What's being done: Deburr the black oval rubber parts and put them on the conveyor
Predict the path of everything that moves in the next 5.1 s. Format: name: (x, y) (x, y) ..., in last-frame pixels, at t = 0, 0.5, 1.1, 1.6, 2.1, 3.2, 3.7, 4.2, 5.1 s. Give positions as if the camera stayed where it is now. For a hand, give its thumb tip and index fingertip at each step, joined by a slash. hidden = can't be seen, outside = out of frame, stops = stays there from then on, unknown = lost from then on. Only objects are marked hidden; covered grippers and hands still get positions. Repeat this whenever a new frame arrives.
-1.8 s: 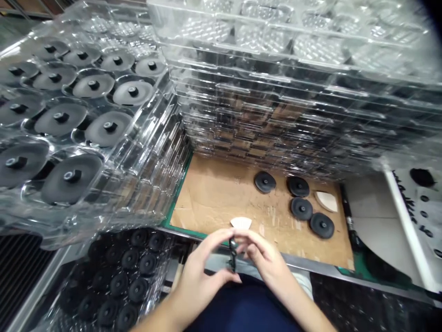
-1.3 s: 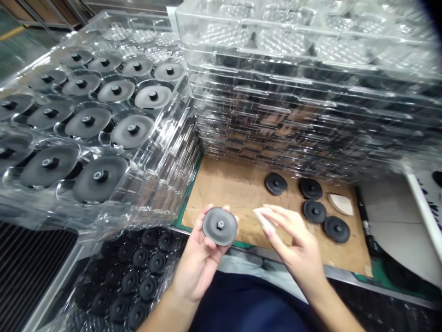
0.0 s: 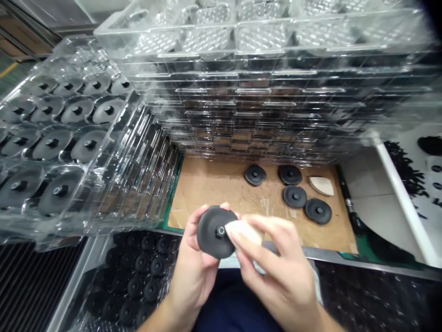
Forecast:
black oval rubber part: (218, 231) (229, 237) (220, 229) (219, 229) (219, 218) (240, 224) (240, 239) (239, 259) (230, 245)
cream wedge-shaped sponge: (242, 232) (249, 221) (246, 230) (239, 250) (262, 235) (234, 244) (249, 232) (241, 233) (230, 233)
left hand: (217, 255)/(207, 209) (214, 252)/(219, 209) (222, 252)/(207, 208) (225, 252)/(206, 208) (215, 224)/(211, 202) (245, 254)/(241, 215) unknown
right hand: (246, 245)/(230, 234) (256, 237)/(237, 231) (250, 248)/(232, 238) (247, 250)/(231, 241) (261, 217)/(248, 218) (250, 252)/(232, 241) (250, 237)/(228, 241) (250, 230)/(228, 227) (250, 232)/(236, 218)

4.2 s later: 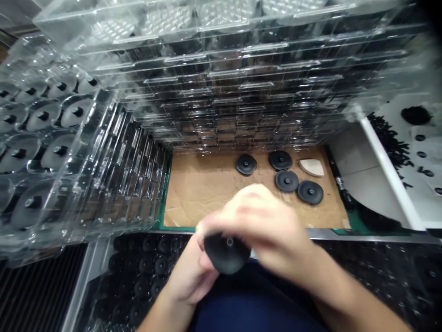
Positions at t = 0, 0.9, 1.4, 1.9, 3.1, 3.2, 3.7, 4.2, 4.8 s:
black oval rubber part: (227, 249) (222, 237) (221, 239) hidden (209, 223) (212, 225) (220, 234) (217, 240) (239, 264)
cream wedge-shaped sponge: (225, 223) (217, 224) (239, 249) hidden (241, 220) (243, 226) (207, 212) (220, 260) (231, 252)
left hand: (218, 255)/(230, 212) (214, 230)/(220, 205) (216, 260)/(217, 212) unknown
right hand: (233, 219)/(213, 219) (237, 222)/(222, 209) (242, 251)/(224, 245) (223, 239)/(205, 244) (246, 214)/(239, 210) (247, 217)/(240, 213) (215, 230)/(200, 221) (232, 259)/(212, 249) (240, 246)/(216, 253)

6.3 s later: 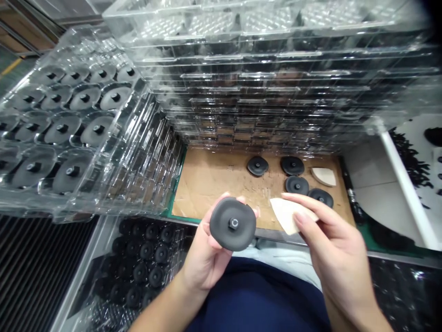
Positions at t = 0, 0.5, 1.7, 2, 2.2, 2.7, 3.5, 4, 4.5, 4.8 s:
black oval rubber part: (233, 223) (235, 216) (249, 271) (256, 287) (260, 285) (260, 274) (250, 231) (248, 235) (241, 222) (228, 215)
cream wedge-shaped sponge: (288, 214) (226, 220) (269, 226) (270, 226) (270, 226) (268, 224) (263, 212) (256, 219) (233, 196) (232, 203)
left hand: (229, 237)/(227, 196) (238, 231)/(235, 198) (222, 229)/(278, 243) (238, 235)/(292, 280) (243, 231)/(294, 284) (258, 229)/(299, 281) (244, 234)/(256, 213) (245, 234)/(251, 218) (243, 229)/(243, 200) (213, 222)/(223, 194)
right hand: (291, 213)/(285, 196) (246, 233)/(227, 215) (270, 227)/(261, 217) (271, 225)/(262, 216) (271, 223)/(262, 215) (269, 223)/(260, 215) (280, 227)/(259, 216) (261, 212)/(237, 212) (254, 207)/(232, 206) (255, 213)/(248, 214)

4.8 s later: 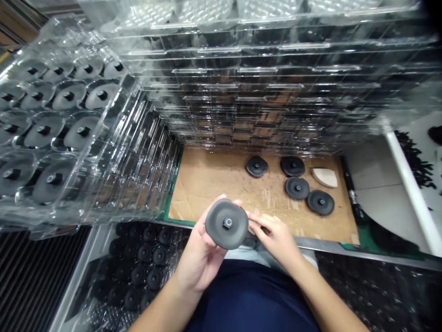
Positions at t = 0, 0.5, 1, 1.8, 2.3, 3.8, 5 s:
black oval rubber part: (227, 224) (229, 229) (226, 228) (237, 264) hidden (228, 231) (243, 263)
cream wedge-shaped sponge: (229, 213) (228, 226) (214, 244) (210, 237) (205, 260) (238, 195) (247, 210)
left hand: (211, 233)/(222, 201) (235, 232)/(227, 204) (233, 243)/(242, 211) (237, 246)/(252, 227) (225, 246)/(244, 237) (227, 238)/(226, 201) (255, 294)/(220, 203)
right hand: (256, 218)/(248, 218) (232, 233)/(215, 224) (241, 244)/(212, 254) (248, 254)/(217, 258) (235, 258)/(212, 260) (256, 210)/(234, 203) (255, 275)/(245, 256)

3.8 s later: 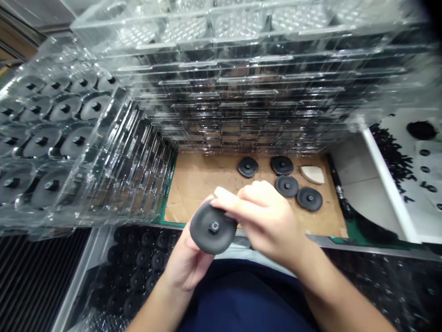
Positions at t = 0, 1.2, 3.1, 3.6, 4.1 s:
black oval rubber part: (213, 228) (229, 257) hidden hidden hidden
cream wedge-shaped sponge: (223, 194) (239, 210) stops
black oval rubber part: hidden hidden hidden outside (315, 234)
left hand: (211, 233)/(213, 200) (240, 286)/(207, 202) unknown
right hand: (238, 206)/(218, 201) (239, 268)/(230, 250) unknown

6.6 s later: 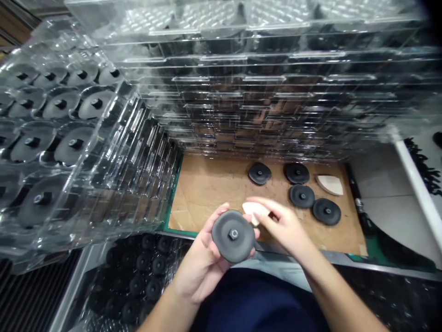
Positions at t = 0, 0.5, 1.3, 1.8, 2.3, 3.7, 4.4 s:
cream wedge-shaped sponge: (255, 211) (250, 215) (242, 260) (247, 237) (252, 217) (206, 267) (228, 249)
black oval rubber part: (233, 236) (224, 226) (236, 243) (247, 256) (241, 272) (239, 291) (223, 239)
left hand: (219, 246)/(227, 207) (207, 228)/(220, 204) (244, 251)/(238, 218) (236, 268)/(239, 223) (228, 287)/(247, 236) (224, 282)/(246, 231) (218, 257)/(218, 215)
right hand: (255, 207)/(247, 200) (252, 218)/(249, 207) (238, 257)/(221, 257) (274, 256)/(252, 252) (265, 228)/(246, 217) (252, 266)/(222, 260) (255, 258)/(230, 253)

